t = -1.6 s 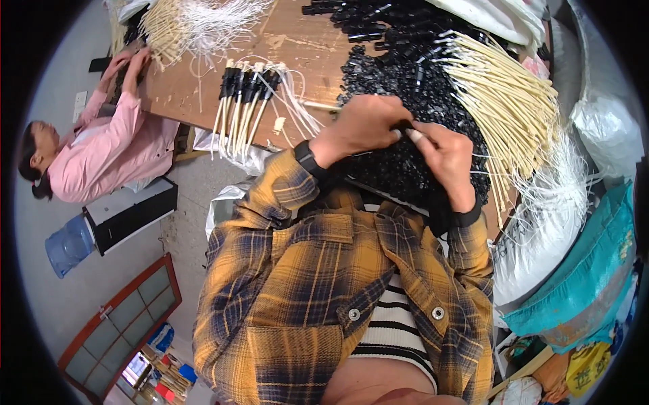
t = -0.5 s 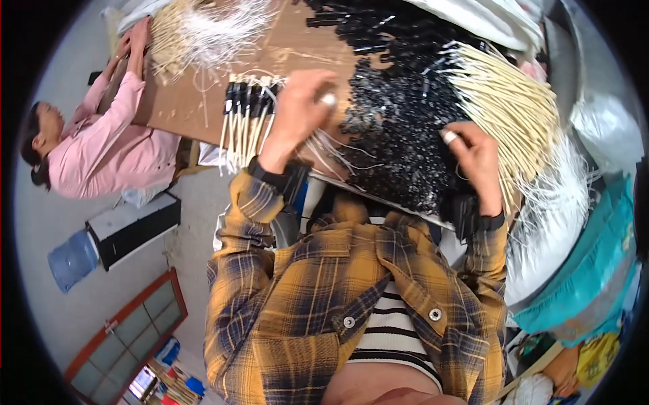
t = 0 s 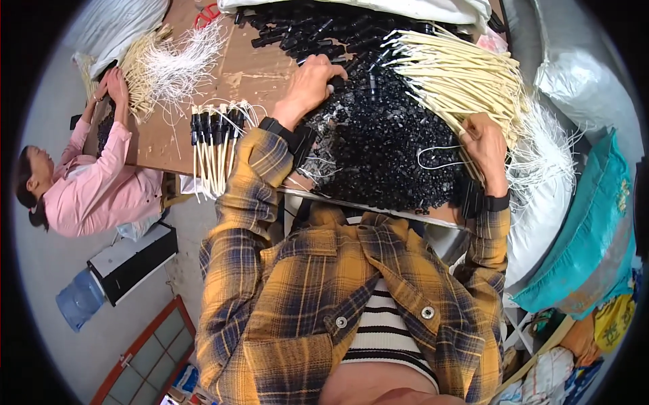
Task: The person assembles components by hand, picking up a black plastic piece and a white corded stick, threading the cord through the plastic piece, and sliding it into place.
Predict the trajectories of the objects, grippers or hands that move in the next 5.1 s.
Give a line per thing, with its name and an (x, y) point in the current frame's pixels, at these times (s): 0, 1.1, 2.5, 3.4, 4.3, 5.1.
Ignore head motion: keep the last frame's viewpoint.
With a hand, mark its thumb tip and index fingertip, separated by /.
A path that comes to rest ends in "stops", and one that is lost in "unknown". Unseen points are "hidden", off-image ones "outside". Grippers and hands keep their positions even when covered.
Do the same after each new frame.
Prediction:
cream stick with white cord: (461, 137) (392, 130) (331, 145) (346, 154) (334, 145) (336, 126)
black plastic sleeve: (331, 81) (367, 128) (355, 143) (367, 149) (361, 138) (362, 135)
left hand: (326, 81)/(342, 72) (363, 143)/(377, 120) (351, 149)/(368, 124) (284, 121)/(289, 109) (363, 136)/(365, 125) (359, 138)/(373, 119)
right hand: (466, 131)/(469, 125) (390, 124)/(393, 112) (368, 147)/(365, 136) (378, 141)/(378, 143) (369, 137)/(365, 137) (380, 138)/(380, 138)

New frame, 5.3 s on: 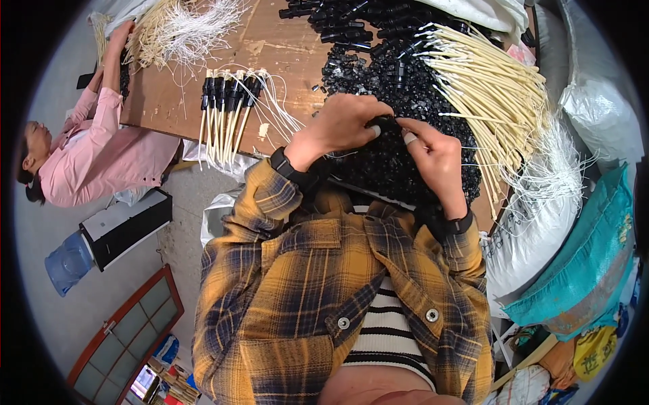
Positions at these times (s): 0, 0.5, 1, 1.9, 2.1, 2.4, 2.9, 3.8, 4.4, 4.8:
cream stick with white cord: (365, 119) (355, 119) (314, 103) hidden hidden hidden hidden hidden hidden hidden
black plastic sleeve: (384, 123) (375, 121) (328, 100) hidden hidden hidden hidden hidden hidden hidden
cream stick with white cord: hidden hidden hidden (481, 129) (457, 106) (413, 120) (414, 126) (348, 110) (335, 119) (345, 125)
black plastic sleeve: hidden hidden hidden (362, 51) (363, 59) (374, 96) (365, 92) (364, 103) (373, 119) (371, 126)
left hand: (372, 129)/(394, 110) (371, 126)/(378, 110) (316, 104)/(323, 93) (350, 52)/(364, 40) (356, 69)/(369, 49) (374, 96)/(400, 87) (353, 98)/(376, 92) (373, 116)/(375, 108) (358, 121)/(376, 108) (371, 135)/(385, 112)
right hand: (408, 134)/(403, 120) (401, 132)/(393, 119) (400, 111)/(403, 102) (489, 126)/(489, 119) (466, 121)/(466, 110) (418, 125)/(414, 111) (410, 129)/(410, 117) (380, 138)/(384, 123) (390, 125)/(390, 117) (387, 132)/(385, 121)

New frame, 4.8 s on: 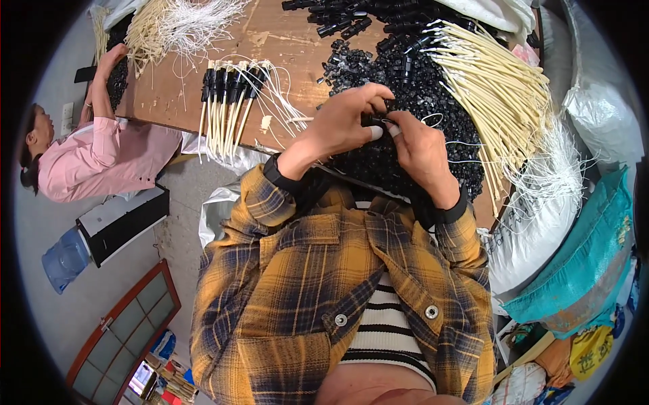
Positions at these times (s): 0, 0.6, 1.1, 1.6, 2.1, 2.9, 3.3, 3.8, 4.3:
cream stick with white cord: (350, 119) (351, 109) (353, 116) (363, 133) (362, 131) (355, 130) (356, 111) (343, 121) (224, 110)
black plastic sleeve: (376, 120) (379, 116) (384, 117) (387, 132) (384, 130) (379, 128) (381, 116) (384, 132) (231, 80)
left hand: (376, 129)/(390, 107) (381, 119)/(384, 109) (377, 124)/(382, 119) (317, 79)/(324, 70) (391, 133)/(406, 128) (374, 108)/(380, 101) (370, 120)/(387, 104) (371, 128)/(382, 122) (247, 80)/(231, 63)
right hand: (392, 127)/(391, 117) (396, 121)/(396, 112) (392, 126)/(391, 117) (399, 123)/(399, 124) (396, 127)/(390, 123) (387, 125)/(393, 120) (404, 127)/(393, 114) (386, 137)/(388, 131) (393, 127)/(393, 112)

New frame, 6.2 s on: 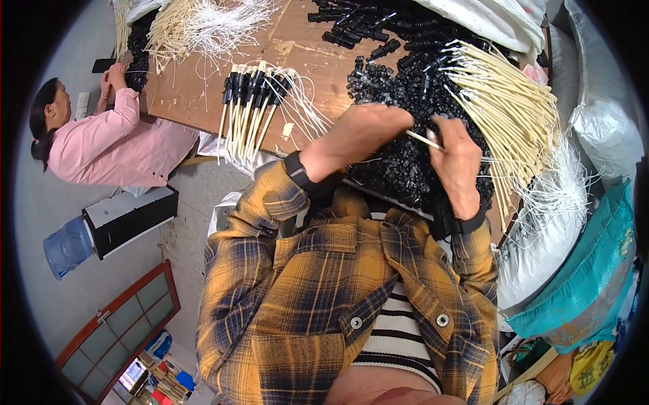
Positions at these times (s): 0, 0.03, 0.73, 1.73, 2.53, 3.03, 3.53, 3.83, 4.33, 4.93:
cream stick with white cord: (426, 141) (407, 137) (370, 117) (373, 129) (376, 146) (377, 128) (379, 133) (379, 133) (368, 123) (238, 107)
black plastic sleeve: (398, 126) (410, 137) (385, 113) (396, 130) (402, 144) (407, 131) (407, 134) (404, 132) (393, 130) (263, 82)
left hand: (396, 124)/(405, 122) (399, 132)/(408, 129) (377, 124)/(389, 113) (391, 136)/(394, 131) (328, 92)/(337, 78) (399, 130)/(409, 123) (395, 124)/(399, 121) (391, 120)/(396, 116) (386, 134)/(395, 121) (265, 84)/(261, 76)
right hand: (428, 141)/(425, 122) (426, 138)/(422, 120) (412, 138)/(413, 130) (403, 138)/(401, 130) (415, 139)/(413, 138) (417, 128)/(416, 127) (409, 141)/(410, 131) (411, 137)/(416, 132) (418, 144)/(410, 133) (417, 118)/(418, 111)

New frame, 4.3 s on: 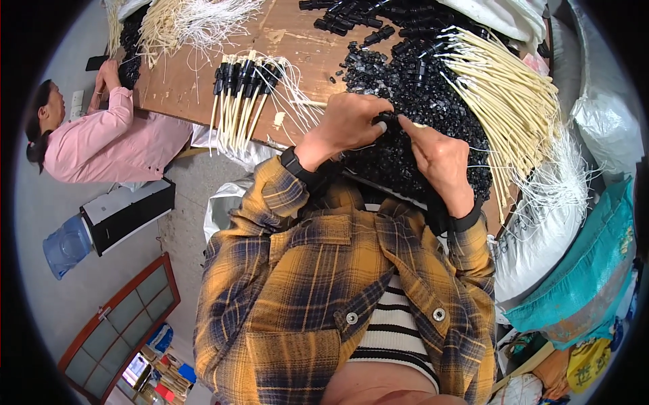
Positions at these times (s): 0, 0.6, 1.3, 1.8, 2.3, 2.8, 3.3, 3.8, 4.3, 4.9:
cream stick with white cord: (360, 113) (228, 101) hidden hidden hidden hidden hidden hidden hidden hidden
black plastic sleeve: (386, 119) (252, 73) hidden hidden hidden hidden hidden hidden hidden hidden
cream stick with white cord: hidden hidden (483, 129) (481, 122) (443, 103) (349, 97) (379, 101) (368, 109) (368, 114) (375, 130)
black plastic sleeve: hidden hidden (411, 72) (418, 64) (394, 66) (378, 88) (397, 99) (402, 113) (399, 118) (403, 128)
left hand: (379, 124)/(389, 111) (254, 75)/(250, 68) (404, 68)/(415, 65) (416, 86)/(416, 64) (389, 75)/(411, 63) (373, 96)/(388, 84) (386, 110)/(398, 95) (387, 116)/(407, 105) (393, 118)/(399, 112) (326, 83)/(323, 74)
right hand: (412, 134)/(404, 123) (411, 107)/(412, 100) (494, 140)/(497, 136) (484, 125)/(486, 114) (465, 136)/(464, 125) (463, 118)/(465, 132) (416, 124)/(417, 117) (417, 122)/(416, 113) (408, 123)/(407, 112) (419, 124)/(414, 124)

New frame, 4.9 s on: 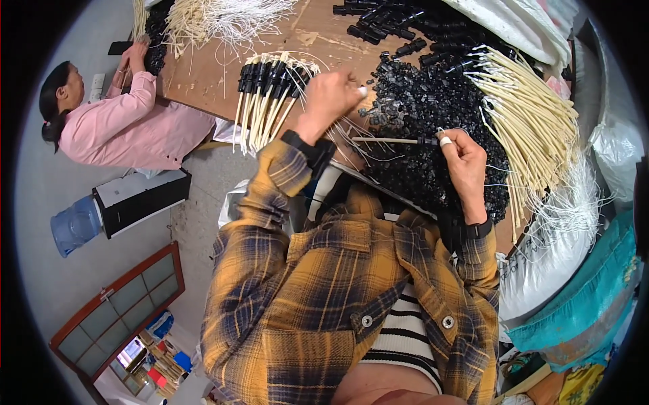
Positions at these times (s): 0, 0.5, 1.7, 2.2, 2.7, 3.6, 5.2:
cream stick with white cord: (401, 141) (413, 126) (397, 121) (382, 132) (366, 133) (224, 99) hidden
black plastic sleeve: (428, 142) (433, 132) (426, 136) (411, 138) (400, 141) (224, 74) hidden
left hand: (355, 90)/(352, 80) (406, 120)/(413, 115) (412, 135)/(435, 121) (403, 142)/(416, 129) (392, 142)/(401, 133) (232, 74)/(231, 72) outside
right hand: (444, 139)/(439, 138) (446, 133)/(444, 132) (441, 141)/(437, 134) (433, 155)/(424, 137) (416, 154)/(412, 139) (391, 99)/(393, 95) (429, 139)/(428, 133)

